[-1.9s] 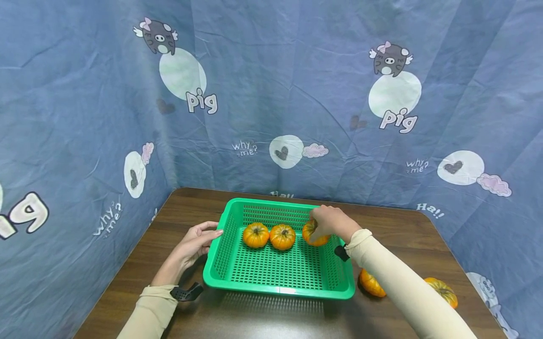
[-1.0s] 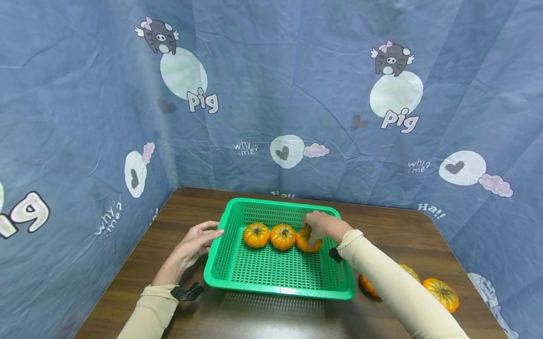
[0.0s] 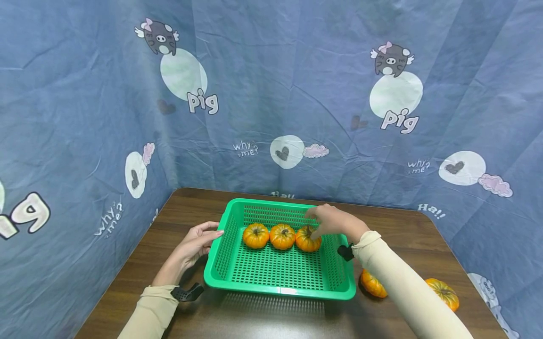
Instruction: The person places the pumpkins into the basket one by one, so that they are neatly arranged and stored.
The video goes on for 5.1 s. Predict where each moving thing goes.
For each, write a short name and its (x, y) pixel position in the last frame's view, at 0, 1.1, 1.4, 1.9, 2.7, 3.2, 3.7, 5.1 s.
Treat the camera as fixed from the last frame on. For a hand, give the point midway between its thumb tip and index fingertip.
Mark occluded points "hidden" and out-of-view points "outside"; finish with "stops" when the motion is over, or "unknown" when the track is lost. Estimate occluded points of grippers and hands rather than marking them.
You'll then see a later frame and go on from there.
small orange pumpkin: (374, 282) (374, 282) (374, 282) (374, 282) (376, 280) (375, 273) (373, 261) (345, 242)
right hand: (299, 227) (336, 229) (347, 240) (359, 264) (362, 279) (358, 271) (360, 258) (333, 239)

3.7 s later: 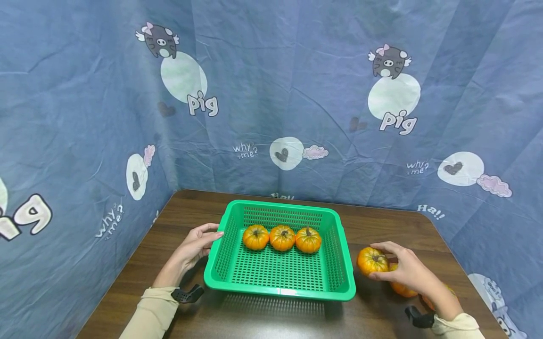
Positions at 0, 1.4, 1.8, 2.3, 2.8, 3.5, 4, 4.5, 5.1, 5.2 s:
small orange pumpkin: (372, 262) (344, 243) (333, 243) (313, 242) (296, 246) (274, 252) (263, 259) (256, 262) stops
right hand: (360, 259) (332, 240) (320, 239) (301, 239) (285, 244) (262, 252) (252, 258) (246, 261) stops

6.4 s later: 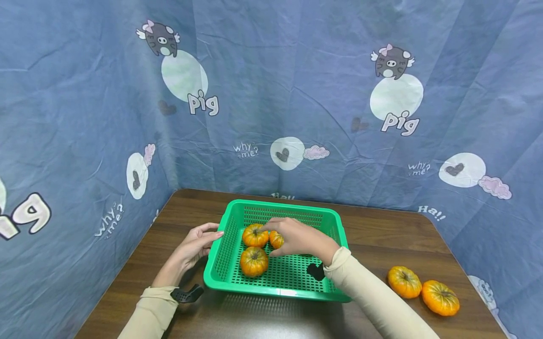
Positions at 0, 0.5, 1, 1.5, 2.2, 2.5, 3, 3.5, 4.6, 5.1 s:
small orange pumpkin: (405, 282) (405, 282) (405, 282) (405, 282) (405, 282) (405, 282) (405, 282) (404, 282) (392, 275) (384, 267)
right hand: (257, 243) (272, 234) (299, 229) (325, 236) (354, 251) (367, 259) (386, 272) (390, 279) (380, 271) (373, 263)

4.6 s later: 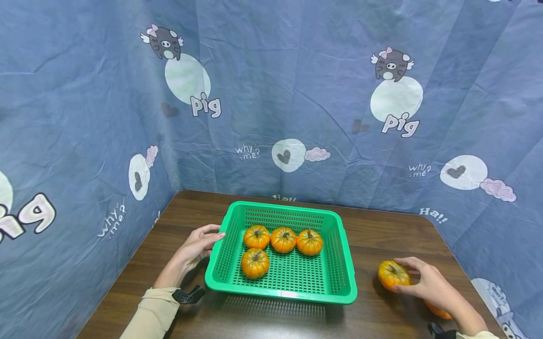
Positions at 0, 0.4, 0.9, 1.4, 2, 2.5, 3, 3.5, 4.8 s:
small orange pumpkin: (394, 276) (386, 268) (379, 261) (366, 253) (351, 247) (340, 246) (326, 246) (312, 248) (287, 263)
right hand: (382, 272) (374, 264) (368, 258) (356, 251) (342, 244) (330, 243) (315, 244) (300, 247) (276, 261)

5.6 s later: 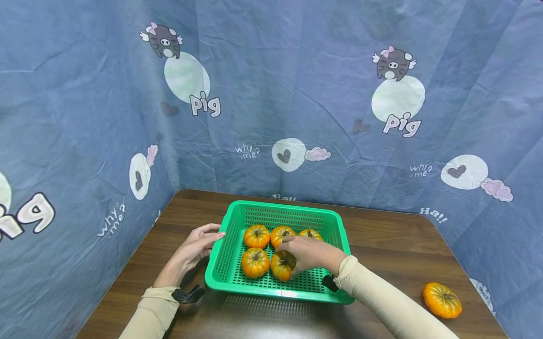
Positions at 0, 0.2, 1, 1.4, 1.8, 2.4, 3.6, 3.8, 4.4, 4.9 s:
right hand: (275, 265) (275, 264) (278, 255) (288, 247) (302, 244) (328, 242) (384, 261) (394, 264) (424, 280) (429, 289)

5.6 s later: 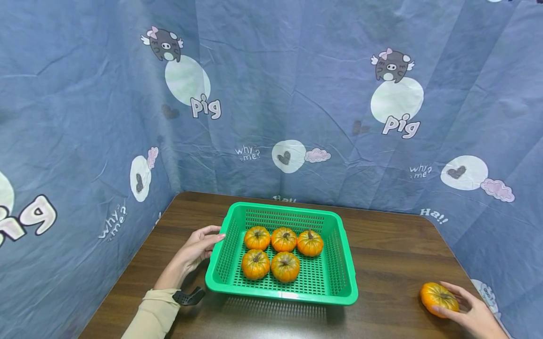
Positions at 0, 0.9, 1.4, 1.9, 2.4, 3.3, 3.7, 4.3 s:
small orange pumpkin: (440, 299) (413, 284) (395, 274) (377, 265) (364, 255) (338, 249) (325, 252) (316, 259)
right hand: (427, 290) (399, 277) (381, 267) (365, 260) (353, 251) (325, 247) (313, 250) (302, 259)

